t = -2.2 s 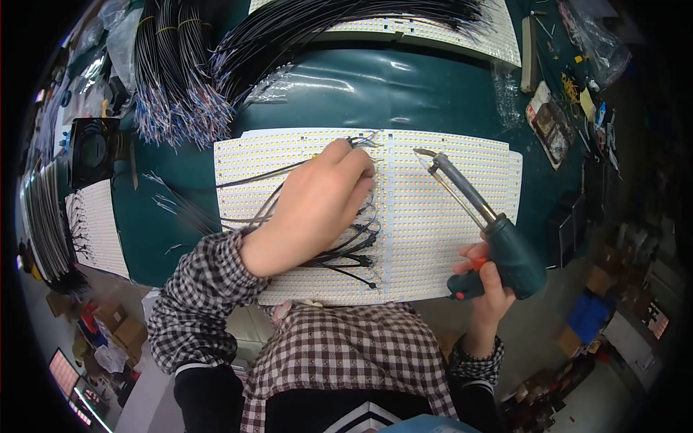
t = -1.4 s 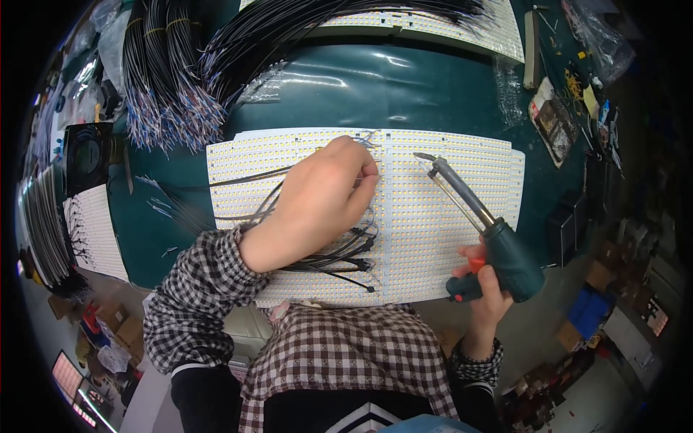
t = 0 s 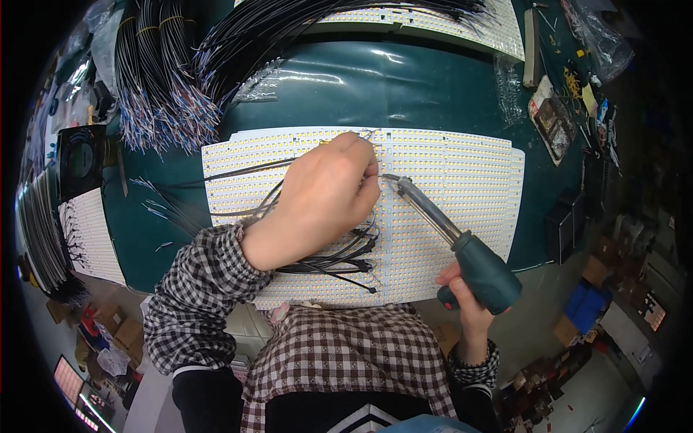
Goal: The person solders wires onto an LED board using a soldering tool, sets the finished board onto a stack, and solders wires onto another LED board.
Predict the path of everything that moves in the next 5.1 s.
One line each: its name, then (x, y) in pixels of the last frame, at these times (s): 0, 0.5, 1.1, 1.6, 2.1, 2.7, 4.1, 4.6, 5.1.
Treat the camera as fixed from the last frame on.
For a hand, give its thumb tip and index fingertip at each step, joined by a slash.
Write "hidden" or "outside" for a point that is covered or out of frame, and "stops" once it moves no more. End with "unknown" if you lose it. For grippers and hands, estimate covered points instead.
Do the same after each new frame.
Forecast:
green soldering gun: (463, 245) (460, 243) (470, 244) (482, 238) (489, 243) (490, 244) (463, 256) (461, 254) (468, 255)
black cable with connector: (236, 213) (237, 213) (237, 213) (251, 204) stops
black cable with connector: hidden hidden hidden hidden (230, 251) (249, 223) (251, 213) stops
left hand: (368, 177)/(364, 171) (368, 177)/(364, 171) (368, 176)/(363, 172) (344, 230)/(342, 217) (338, 209)/(344, 198) (373, 197)/(370, 190) (367, 193)/(363, 190) unknown
right hand: (452, 278)/(449, 274) (442, 281)/(449, 267) (455, 279)/(452, 274) (467, 277)/(466, 263) (472, 280)/(470, 268) (475, 281)/(475, 257) (443, 293)/(449, 279) (440, 292)/(447, 277) (454, 289)/(449, 282)

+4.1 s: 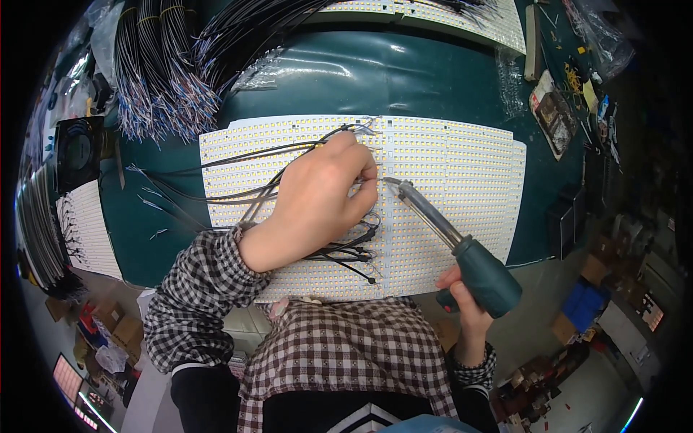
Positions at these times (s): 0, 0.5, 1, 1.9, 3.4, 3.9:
green soldering gun: (465, 248) (462, 246) (470, 247) (489, 249) (487, 250) (484, 252)
right hand: (444, 286)/(450, 272) (442, 285)/(449, 270) (456, 282)/(450, 275) (472, 284)/(470, 269) (472, 285)/(475, 255) (465, 288)/(469, 262)

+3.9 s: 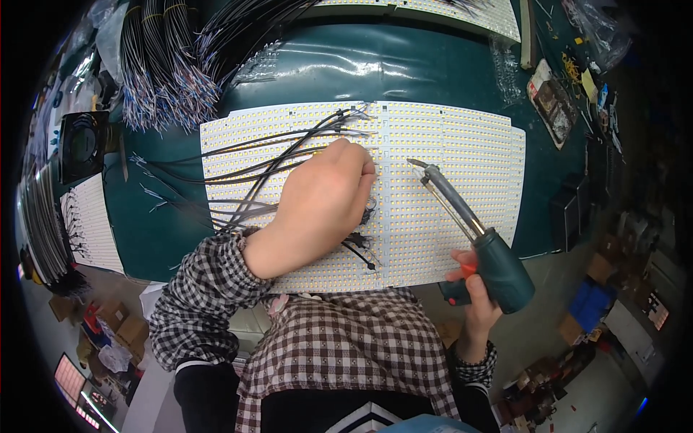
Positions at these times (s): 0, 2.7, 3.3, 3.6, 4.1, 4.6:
green soldering gun: (485, 239) (487, 247) (489, 248) (491, 249) (487, 251) (472, 256)
black cable with connector: hidden hidden (253, 237) (259, 234) (257, 229) (263, 226)
left hand: (367, 176)/(363, 171) (363, 229)/(358, 214) (356, 210)/(354, 193) (362, 198)/(357, 194) (365, 192)/(361, 188) (368, 194)/(364, 191)
right hand: (467, 277)/(471, 250) (468, 282)/(466, 271) (471, 282)/(470, 268) (473, 283)/(474, 264) (468, 286)/(471, 262) (455, 290)/(460, 262)

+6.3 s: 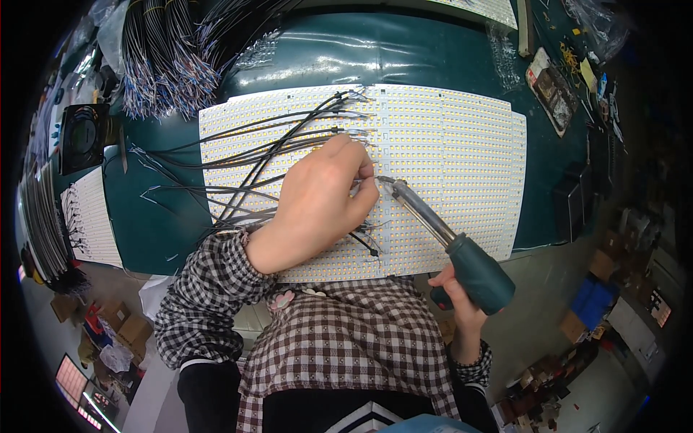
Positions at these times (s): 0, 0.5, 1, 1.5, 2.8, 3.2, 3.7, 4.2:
green soldering gun: (458, 245) (457, 244) (465, 244) (477, 239) (491, 247) (489, 249) (483, 247) (481, 248)
black cable with connector: (262, 212) (262, 211) (262, 212) (268, 198) stops
black cable with connector: hidden hidden hidden (255, 227) (252, 221) (254, 221) (256, 214) (260, 209)
left hand: (366, 180)/(360, 177) (365, 180)/(359, 177) (366, 181)/(360, 176) (357, 234)/(350, 223) (343, 192)/(347, 184) (358, 191)/(356, 185) (363, 188)/(359, 181) (371, 191)/(364, 187)
right hand: (446, 279)/(443, 274) (435, 280)/(442, 272) (447, 277)/(447, 274) (464, 273)/(462, 259) (477, 280)/(473, 257) (473, 282)/(474, 251) (468, 281)/(472, 248) (466, 281)/(469, 250)

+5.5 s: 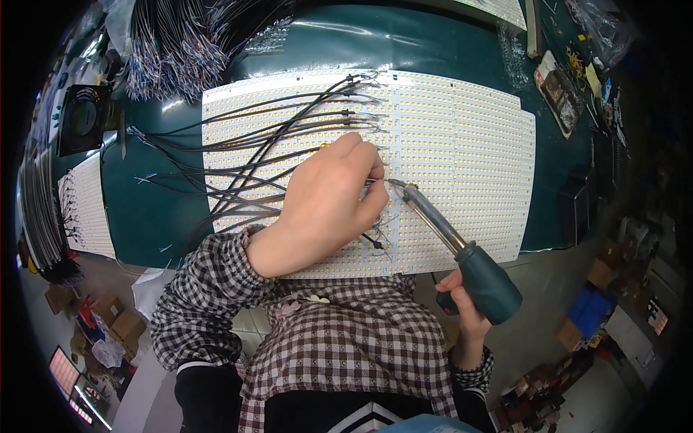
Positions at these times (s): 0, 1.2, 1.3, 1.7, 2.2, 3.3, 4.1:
green soldering gun: (468, 253) (483, 251) (485, 255) stops
black cable with connector: hidden (253, 219) (256, 220) (263, 219) (266, 217) (268, 221) (267, 215)
left hand: (373, 181)/(369, 176) (358, 214)/(354, 206) (361, 211)/(359, 201) (361, 200)/(359, 192) (366, 197)/(362, 190) (370, 209)/(372, 204) (363, 202)/(372, 190)
right hand: (454, 288)/(451, 278) (469, 286)/(466, 259) (472, 288)/(469, 260) stops

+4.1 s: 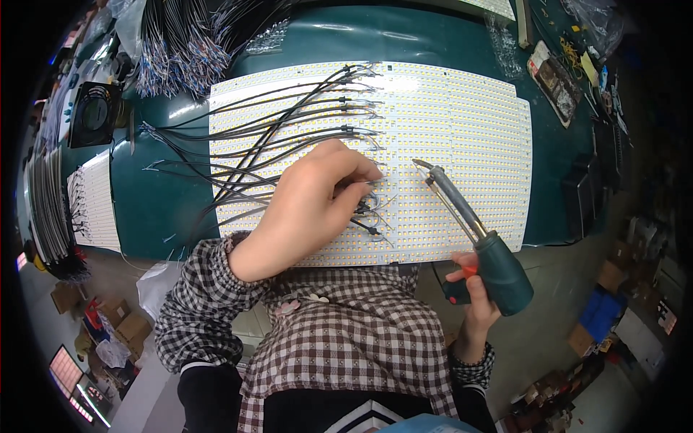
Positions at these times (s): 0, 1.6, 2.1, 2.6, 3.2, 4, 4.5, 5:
green soldering gun: (487, 242) (473, 252) (469, 251) (475, 250) (488, 247) (495, 252) stops
black cable with connector: (260, 197) (278, 181) (280, 180) (278, 183) stops
black cable with connector: hidden (271, 204) (271, 204) (271, 204) (258, 205) (254, 203) (248, 214) (257, 211)
left hand: (355, 188)/(364, 175) (375, 180)/(372, 174) (376, 181)/(371, 175) unknown
right hand: (468, 278)/(472, 250) (462, 287)/(456, 271) (457, 285)/(453, 271) (460, 285)/(459, 268) (474, 281)/(474, 252) (482, 286)/(480, 255) stops

